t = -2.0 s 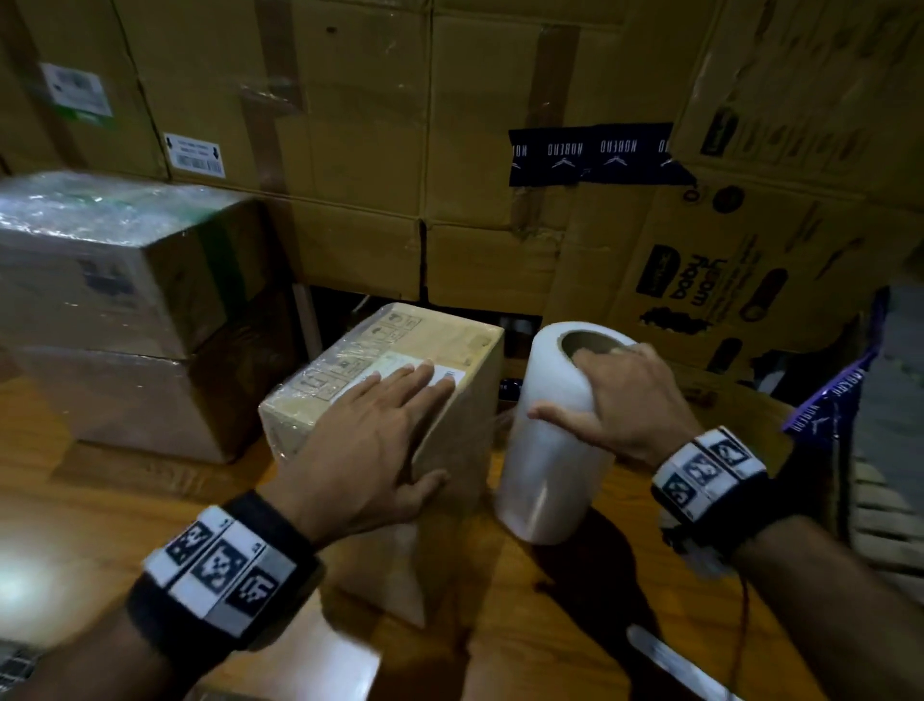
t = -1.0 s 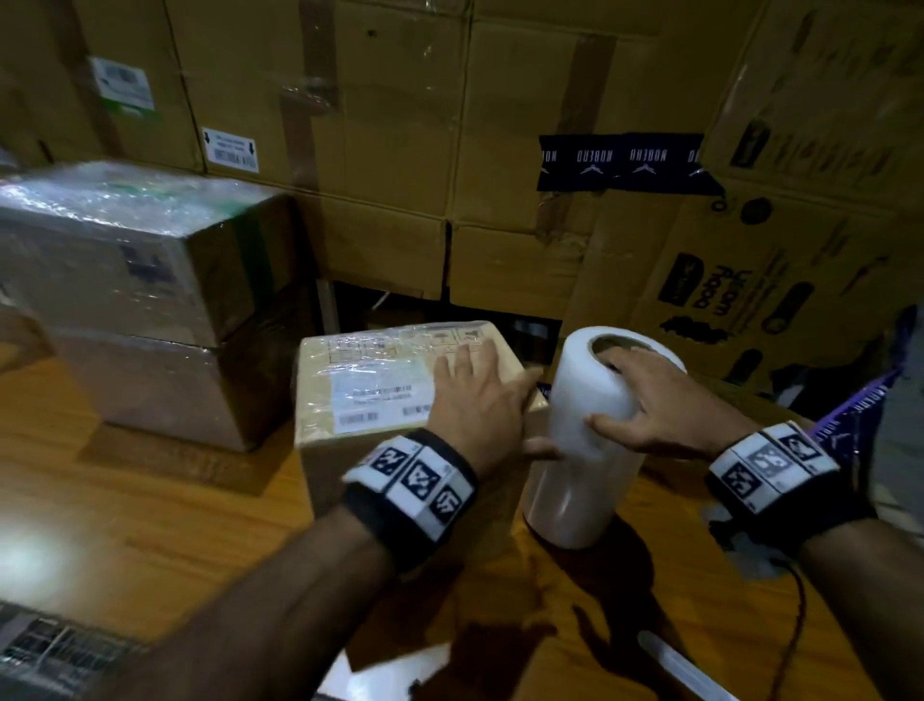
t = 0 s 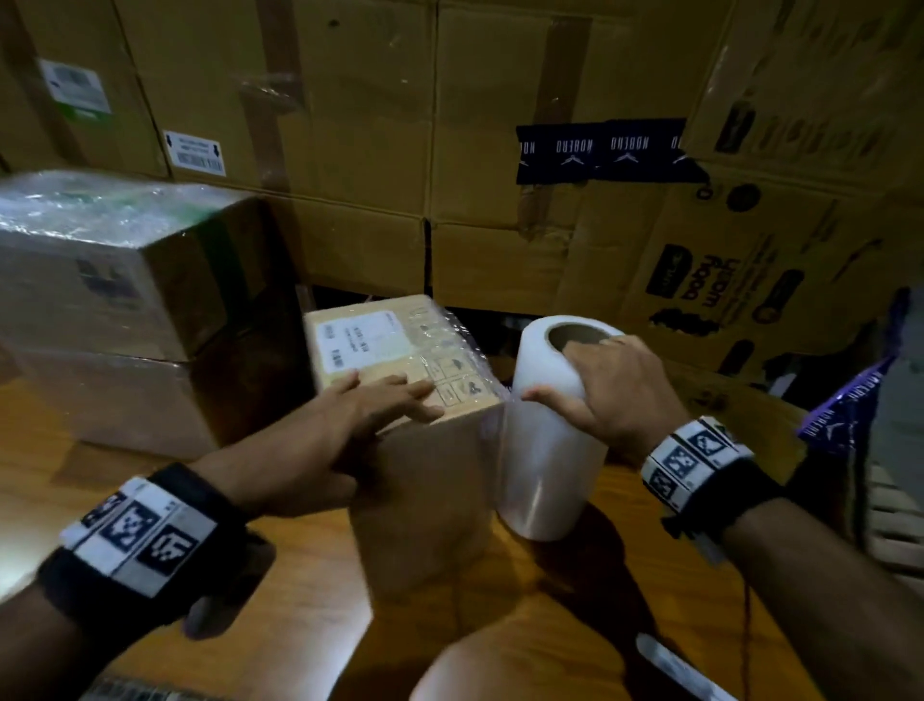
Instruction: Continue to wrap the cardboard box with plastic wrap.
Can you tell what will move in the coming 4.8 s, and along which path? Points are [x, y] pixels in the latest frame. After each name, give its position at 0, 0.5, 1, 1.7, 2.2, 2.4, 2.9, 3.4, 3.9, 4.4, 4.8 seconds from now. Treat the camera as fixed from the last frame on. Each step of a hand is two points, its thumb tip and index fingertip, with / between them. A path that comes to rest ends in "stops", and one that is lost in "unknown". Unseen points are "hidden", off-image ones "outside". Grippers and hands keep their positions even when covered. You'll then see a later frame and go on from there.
small cardboard box with white label: [411, 441] [389, 410] [380, 420] [366, 417] [382, 424] [375, 423] [397, 440] [387, 448] [408, 446] [400, 428] [397, 427]
roll of plastic wrap: [559, 431] [552, 429] [559, 420] [571, 424] [571, 425] [578, 424] [572, 414] stops
left hand: [373, 482]/[437, 407] [520, 424]/[476, 365] [476, 427]/[438, 334] [484, 420]/[436, 326] [496, 426]/[484, 339] [469, 428]/[441, 371] [436, 472]/[450, 414] [468, 464]/[423, 333] [380, 464]/[413, 358] [521, 450]/[505, 337] [530, 427]/[507, 374]
right hand: [527, 383]/[580, 387] [554, 409]/[550, 366] [558, 401]/[591, 388] [570, 406]/[602, 388] [567, 419]/[582, 387] [585, 417]/[596, 381] [543, 381]/[576, 338] [563, 392]/[571, 348] [549, 373]/[585, 359] [545, 380]/[571, 356] [536, 379]/[574, 356]

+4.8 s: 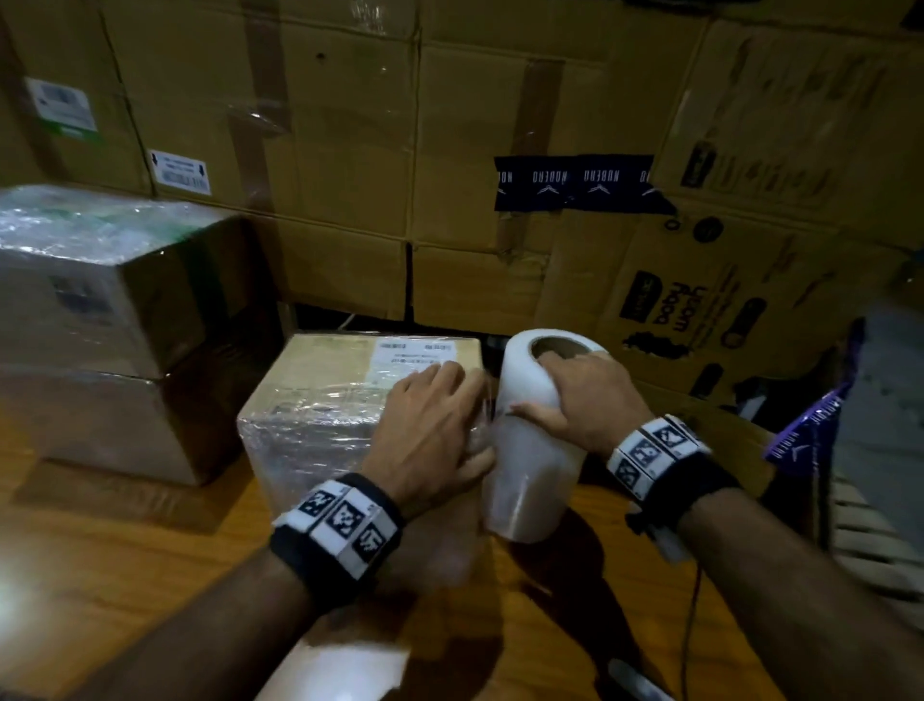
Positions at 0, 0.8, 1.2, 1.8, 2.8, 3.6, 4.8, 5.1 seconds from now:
small cardboard box with white label: [368, 448] [372, 459] [371, 457] [332, 477] [344, 484] [297, 494] [364, 442] [360, 442]
roll of plastic wrap: [541, 437] [533, 444] [532, 453] [533, 461] [509, 455] [506, 450] [500, 453] [509, 454]
left hand: [500, 449]/[479, 396] [379, 486]/[419, 400] [472, 467]/[464, 350] [437, 486]/[400, 384] [329, 417]/[347, 357] [465, 459]/[432, 400] [442, 451]/[458, 361] [457, 439]/[443, 382]
right hand: [508, 401]/[547, 378] [498, 400]/[558, 400] [522, 417]/[541, 394] [520, 438]/[533, 393] [481, 402]/[523, 403] [467, 420]/[510, 392] [475, 399]/[515, 397] [498, 423]/[529, 400]

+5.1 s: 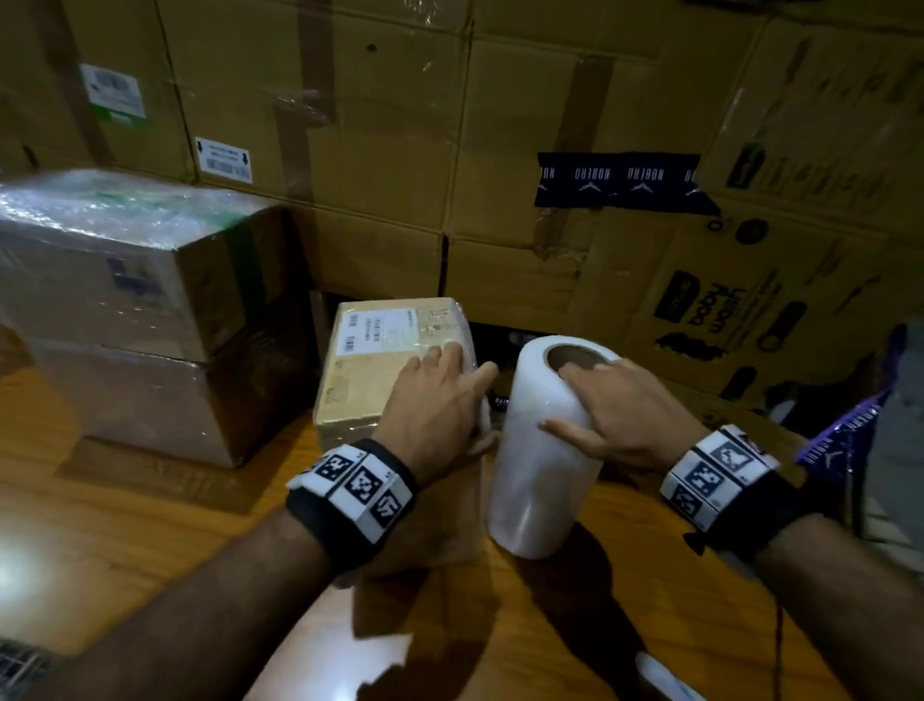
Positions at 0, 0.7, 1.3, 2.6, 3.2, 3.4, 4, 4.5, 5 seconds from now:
small cardboard box with white label: [404, 431] [384, 431] [401, 424] [387, 409] [382, 433] [378, 440] [386, 449] [384, 445] [364, 460]
roll of plastic wrap: [549, 448] [552, 433] [556, 435] [578, 430] [578, 436] [576, 433] [571, 445] [573, 449] [582, 461]
left hand: [499, 432]/[486, 375] [423, 445]/[431, 345] [365, 432]/[411, 353] [483, 393]/[489, 338] [504, 428]/[491, 348] [485, 450]/[481, 362] [365, 463]/[423, 379] [509, 454]/[475, 381] [475, 465]/[451, 367]
right hand: [541, 417]/[568, 395] [517, 395]/[572, 381] [550, 413]/[603, 399] [579, 398]/[587, 372] [566, 392]/[595, 376] [545, 396]/[589, 385] [536, 386]/[592, 406] [562, 422]/[579, 388] [542, 417]/[583, 403]

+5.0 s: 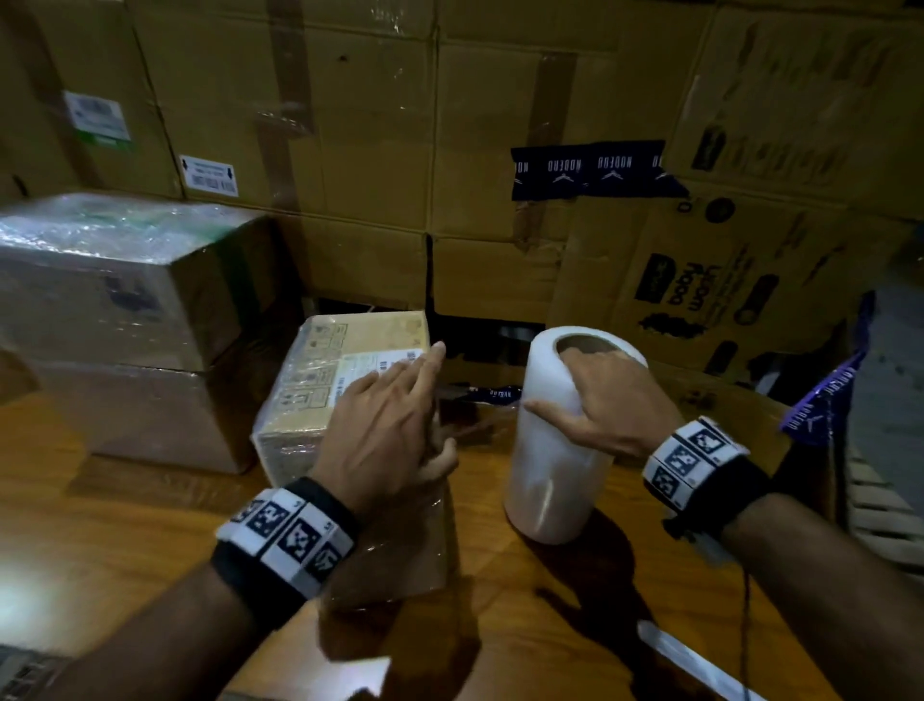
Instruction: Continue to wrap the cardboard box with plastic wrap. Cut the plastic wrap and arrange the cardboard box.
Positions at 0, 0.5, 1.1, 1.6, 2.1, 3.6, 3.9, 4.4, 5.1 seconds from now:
small cardboard box with white label: [361, 448] [340, 436] [321, 428] [328, 422] [337, 414] stops
roll of plastic wrap: [567, 437] [558, 441] [537, 430] [536, 425] [545, 418] stops
white utility knife: [700, 666] [700, 666] [700, 666] [700, 666] [679, 651] [581, 592] [578, 595] [571, 586] [515, 402]
left hand: [467, 446]/[438, 357] [405, 422]/[409, 356] [394, 428]/[373, 380] [395, 394]/[390, 404] [435, 382]/[396, 371] [440, 399]/[430, 401] [439, 392]/[438, 396] [438, 378]/[440, 388] [436, 374]/[424, 389]
right hand: [527, 397]/[568, 383] [508, 402]/[558, 376] [491, 402]/[536, 353] [506, 398]/[540, 347] [659, 654]/[672, 624] [562, 603]/[572, 596] [575, 598]/[581, 589] [547, 594]/[543, 568] [484, 439]/[486, 433]

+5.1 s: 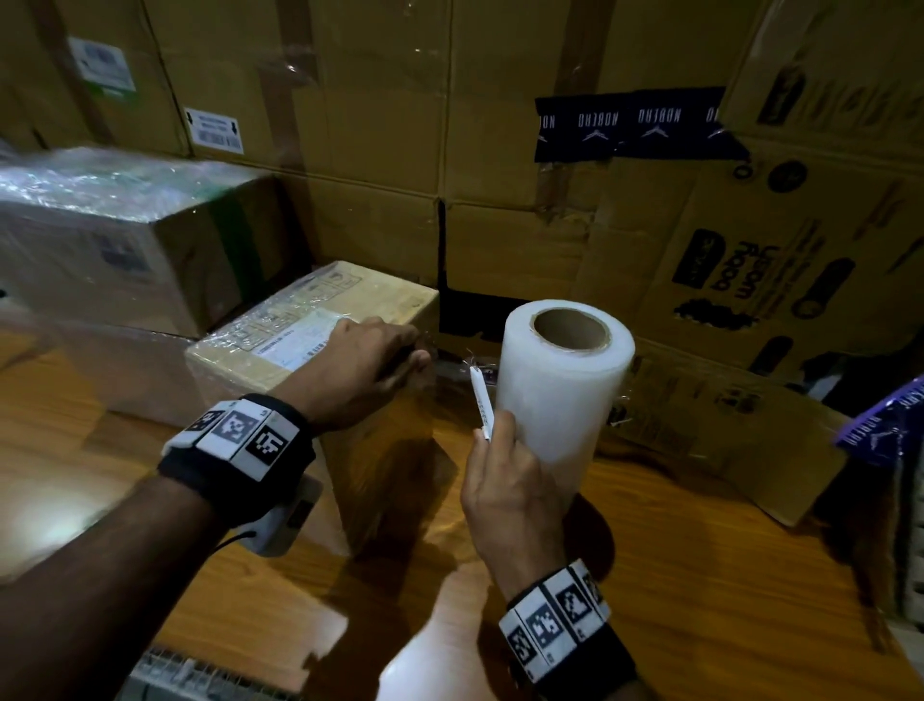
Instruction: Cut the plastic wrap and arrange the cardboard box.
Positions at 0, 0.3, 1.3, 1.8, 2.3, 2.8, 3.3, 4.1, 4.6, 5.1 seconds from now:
white utility knife: [484, 405] [481, 411] [489, 515] [473, 402] [460, 449] [465, 497] [453, 416] [465, 519] [453, 503] [452, 490]
left hand: [426, 356]/[412, 372] [432, 361]/[417, 378] [424, 350]/[408, 363] [430, 361]/[406, 377] [429, 366]/[419, 378] [423, 345]/[405, 363] [407, 352]/[415, 360] [412, 349]/[413, 360] [415, 385]/[401, 386] [415, 378]/[400, 381]
right hand: [475, 433]/[480, 426] [474, 449]/[479, 439] [480, 539]/[488, 530] [470, 432]/[471, 445] [457, 479]/[460, 486] [464, 521]/[471, 528] [458, 445]/[460, 459] [464, 542]/[474, 548] [451, 533]/[462, 545] [453, 519]/[459, 532]

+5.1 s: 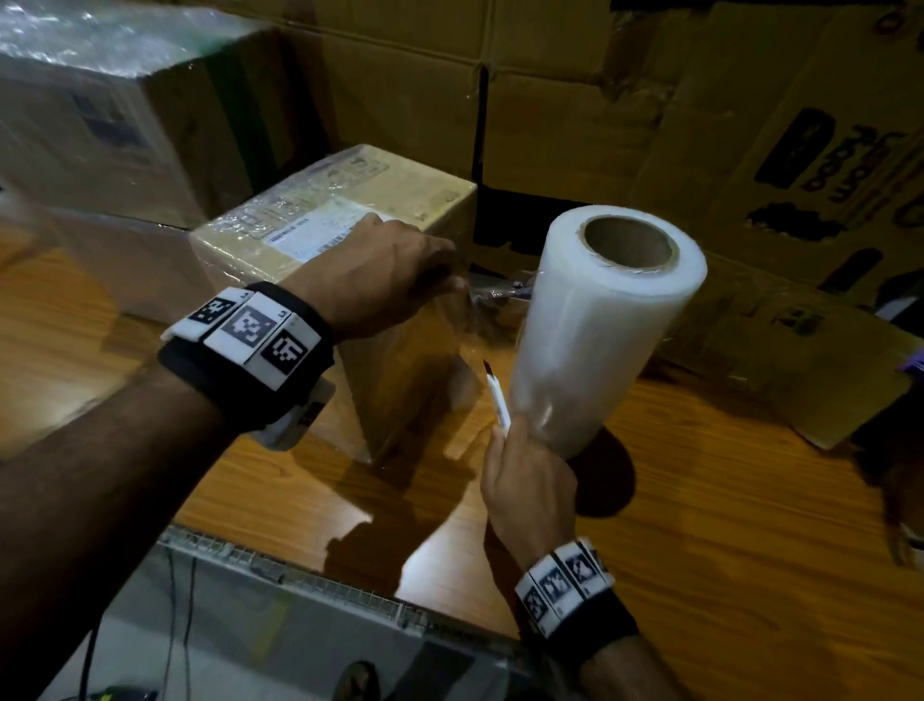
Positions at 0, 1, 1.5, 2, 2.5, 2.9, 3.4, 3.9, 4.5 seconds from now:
white utility knife: [500, 402] [502, 471] [528, 498] [548, 504] [499, 423] [496, 443] [495, 472] [485, 467] [530, 391]
left hand: [463, 280]/[446, 282] [451, 270]/[445, 273] [457, 270]/[443, 277] [454, 269]/[447, 276] [457, 274]/[452, 280] [456, 268]/[451, 276] [451, 269]/[436, 274] [450, 265]/[432, 272] [450, 249]/[429, 271]
right hand: [493, 431]/[497, 444] [514, 500]/[515, 491] [532, 518]/[539, 518] [541, 520]/[547, 535] [500, 445]/[508, 449] [500, 463]/[506, 465] [495, 485]/[503, 491] [487, 481]/[495, 485] [517, 421]/[524, 423]

